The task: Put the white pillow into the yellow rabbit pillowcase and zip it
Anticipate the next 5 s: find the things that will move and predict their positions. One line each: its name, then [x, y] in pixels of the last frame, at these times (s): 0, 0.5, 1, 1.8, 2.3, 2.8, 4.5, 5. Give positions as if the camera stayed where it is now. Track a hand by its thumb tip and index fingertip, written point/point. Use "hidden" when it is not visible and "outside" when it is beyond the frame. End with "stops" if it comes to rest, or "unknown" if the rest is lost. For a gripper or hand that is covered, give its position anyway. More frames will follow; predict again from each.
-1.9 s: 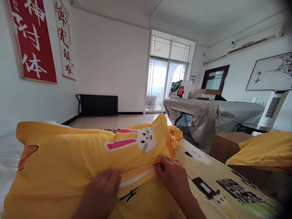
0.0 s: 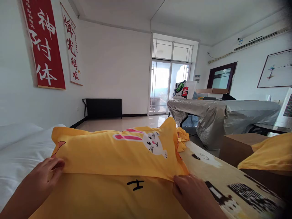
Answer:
pillow in yellow rabbit pillowcase: [114, 178] [113, 178] [109, 179] [109, 178] [109, 178] [109, 177] [95, 204] [94, 164]
left hand: [61, 165]/[63, 163] [105, 173]/[109, 170] [100, 183]/[104, 191] [98, 190]/[103, 200] [97, 192]/[104, 200] [94, 191]/[104, 197] unknown
right hand: [178, 182]/[179, 194] [183, 186]/[190, 201] [174, 167]/[177, 178] [171, 163]/[173, 172] [172, 163]/[174, 172] [169, 163]/[173, 168] [192, 120]/[191, 124] [246, 98]/[239, 106]

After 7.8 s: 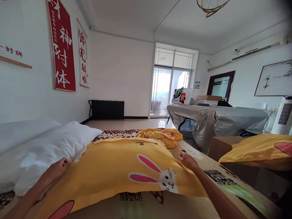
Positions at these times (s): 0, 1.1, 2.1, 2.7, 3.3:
pillow in yellow rabbit pillowcase: [121, 167] [124, 162] [125, 167] [126, 169] [127, 170]
right hand: [179, 157]/[179, 159] [134, 133]/[135, 136] [139, 141]/[138, 141] [154, 145]/[153, 144] [154, 146]/[153, 144]

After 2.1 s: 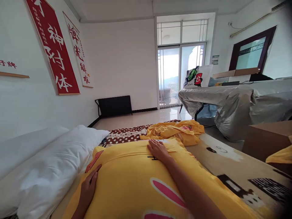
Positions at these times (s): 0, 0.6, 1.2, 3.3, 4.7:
left hand: [97, 172]/[100, 166] [97, 172]/[100, 165] [96, 173]/[99, 166] [112, 140]/[114, 142] [135, 147]/[136, 145]
right hand: [148, 145]/[148, 144] [169, 148]/[167, 145] [169, 149]/[167, 146] [152, 140]/[151, 139] [167, 147]/[166, 144]

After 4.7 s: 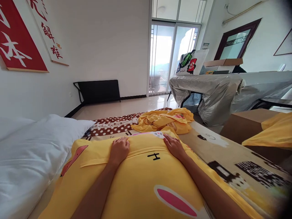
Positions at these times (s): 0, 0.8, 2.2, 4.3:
pillow in yellow rabbit pillowcase: [132, 181] [130, 184] [134, 180] [136, 171]
left hand: [127, 141]/[129, 139] [95, 152]/[96, 146] unknown
right hand: [165, 138]/[162, 135] [166, 139]/[164, 136] [215, 184]/[211, 185] [157, 114]/[165, 118]

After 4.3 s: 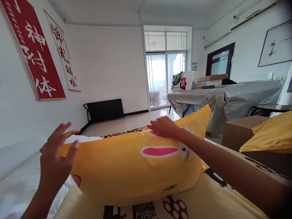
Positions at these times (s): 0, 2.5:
right hand: [148, 126]/[155, 129] [173, 133]/[172, 133]

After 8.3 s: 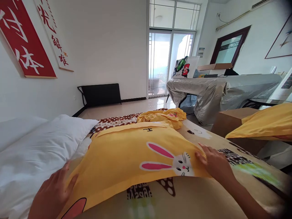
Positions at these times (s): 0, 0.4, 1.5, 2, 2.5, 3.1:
pillow in yellow rabbit pillowcase: [132, 155] [134, 150] [139, 150] [138, 152] [136, 156] [137, 152]
left hand: [76, 178]/[77, 167] [127, 167]/[127, 149] unknown
right hand: [198, 152]/[198, 144] [151, 162]/[148, 145] [223, 163]/[218, 160] unknown

